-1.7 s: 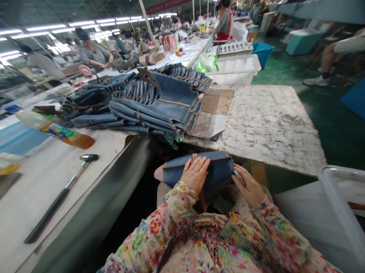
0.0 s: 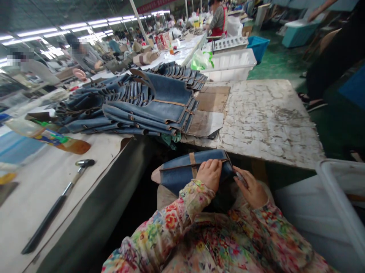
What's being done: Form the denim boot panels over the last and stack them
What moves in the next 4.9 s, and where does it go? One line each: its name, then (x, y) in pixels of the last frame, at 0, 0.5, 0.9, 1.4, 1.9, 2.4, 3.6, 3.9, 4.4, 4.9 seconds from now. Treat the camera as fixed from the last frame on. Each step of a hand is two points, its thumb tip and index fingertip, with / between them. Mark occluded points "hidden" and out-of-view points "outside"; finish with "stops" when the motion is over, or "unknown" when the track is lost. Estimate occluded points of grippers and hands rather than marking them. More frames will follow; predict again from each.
blue denim boot panel: (191, 168) (192, 165) (186, 167) (193, 169) (195, 176) (193, 178) (194, 174) (195, 174) (194, 177) (199, 172)
small pale scraper tool: (241, 179) (231, 159) (215, 163) (196, 167) (196, 167) (196, 168) (195, 168) (194, 165) (189, 167) (173, 171)
left hand: (220, 171)/(221, 162) (225, 168)/(226, 161) (210, 170)/(212, 162) (191, 179)/(193, 168) (190, 176)/(190, 168) (184, 174)/(186, 170) (190, 174)/(193, 170) (191, 175)/(193, 169) (183, 176)/(187, 169) (168, 180)/(171, 172)
right hand: (236, 179)/(234, 167) (236, 166)/(231, 156) (220, 169)/(214, 162) (199, 173)/(194, 167) (200, 171)/(195, 167) (200, 172)/(195, 169) (198, 171)/(195, 167) (198, 169)/(194, 164) (195, 170)/(189, 169) (176, 174)/(172, 174)

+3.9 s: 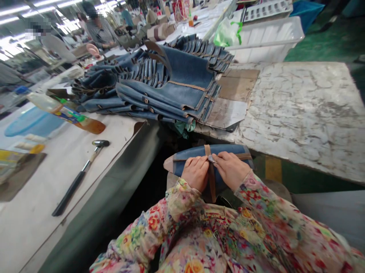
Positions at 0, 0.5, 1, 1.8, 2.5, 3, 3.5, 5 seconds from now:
black-handled hammer: (82, 174) (82, 174) (82, 174) (78, 174) (162, 191) (182, 182) (177, 187) (172, 195)
small pale scraper tool: (212, 159) (206, 161) (187, 162) (200, 161) (228, 166) (230, 166) stops
left hand: (207, 169)/(210, 163) (199, 169)/(203, 162) (182, 170)/(185, 162) (90, 171)/(87, 165) (158, 193)/(162, 196) (181, 189)/(183, 181) (179, 194)/(181, 187) (171, 200)/(173, 190)
right hand: (216, 164)/(211, 158) (213, 165)/(205, 162) (191, 166)/(186, 165) (209, 164)/(197, 164) (235, 174)/(228, 166) (236, 177)/(230, 168) (238, 177)/(231, 168) (238, 177)/(233, 168)

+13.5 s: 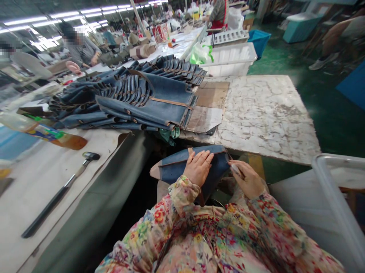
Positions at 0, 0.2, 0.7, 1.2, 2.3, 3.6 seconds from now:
small pale scraper tool: (236, 170) (236, 171) (245, 155) (222, 153) (196, 163) (191, 158)
left hand: (209, 166)/(213, 156) (209, 165)/(213, 158) (228, 164)/(226, 154) (217, 164)/(216, 155) (190, 179)/(191, 167) (186, 171)/(188, 163)
right hand: (233, 171)/(228, 165) (233, 172)/(228, 165) (241, 161)/(238, 148) (228, 160)/(222, 152) (201, 168)/(195, 163) (197, 161)/(191, 158)

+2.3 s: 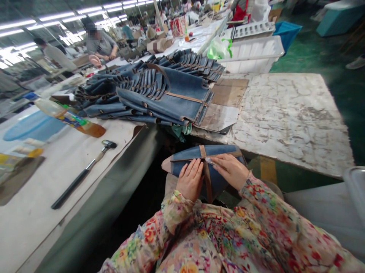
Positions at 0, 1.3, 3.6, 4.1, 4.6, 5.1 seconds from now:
black-handled hammer: (86, 172) (86, 172) hidden (178, 183) (174, 184) (185, 185)
small pale scraper tool: (209, 161) (204, 156) (219, 166) (220, 167) (219, 165) (221, 168)
left hand: (202, 176)/(204, 164) (199, 168)/(201, 160) unknown
right hand: (215, 166)/(208, 160) (211, 159)/(204, 155) (225, 175)/(219, 166) stops

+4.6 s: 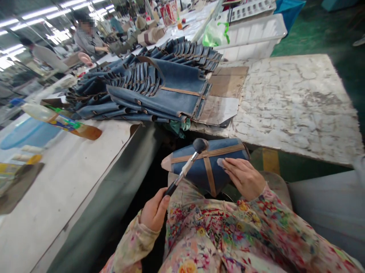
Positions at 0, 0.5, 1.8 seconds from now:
black-handled hammer: (175, 184) (187, 186) hidden
small pale scraper tool: (221, 162) (224, 165) (247, 149)
left hand: (170, 197)/(173, 192) (180, 195)/(182, 193) unknown
right hand: (230, 172)/(223, 164) (231, 172)/(222, 164) (242, 151)/(241, 149)

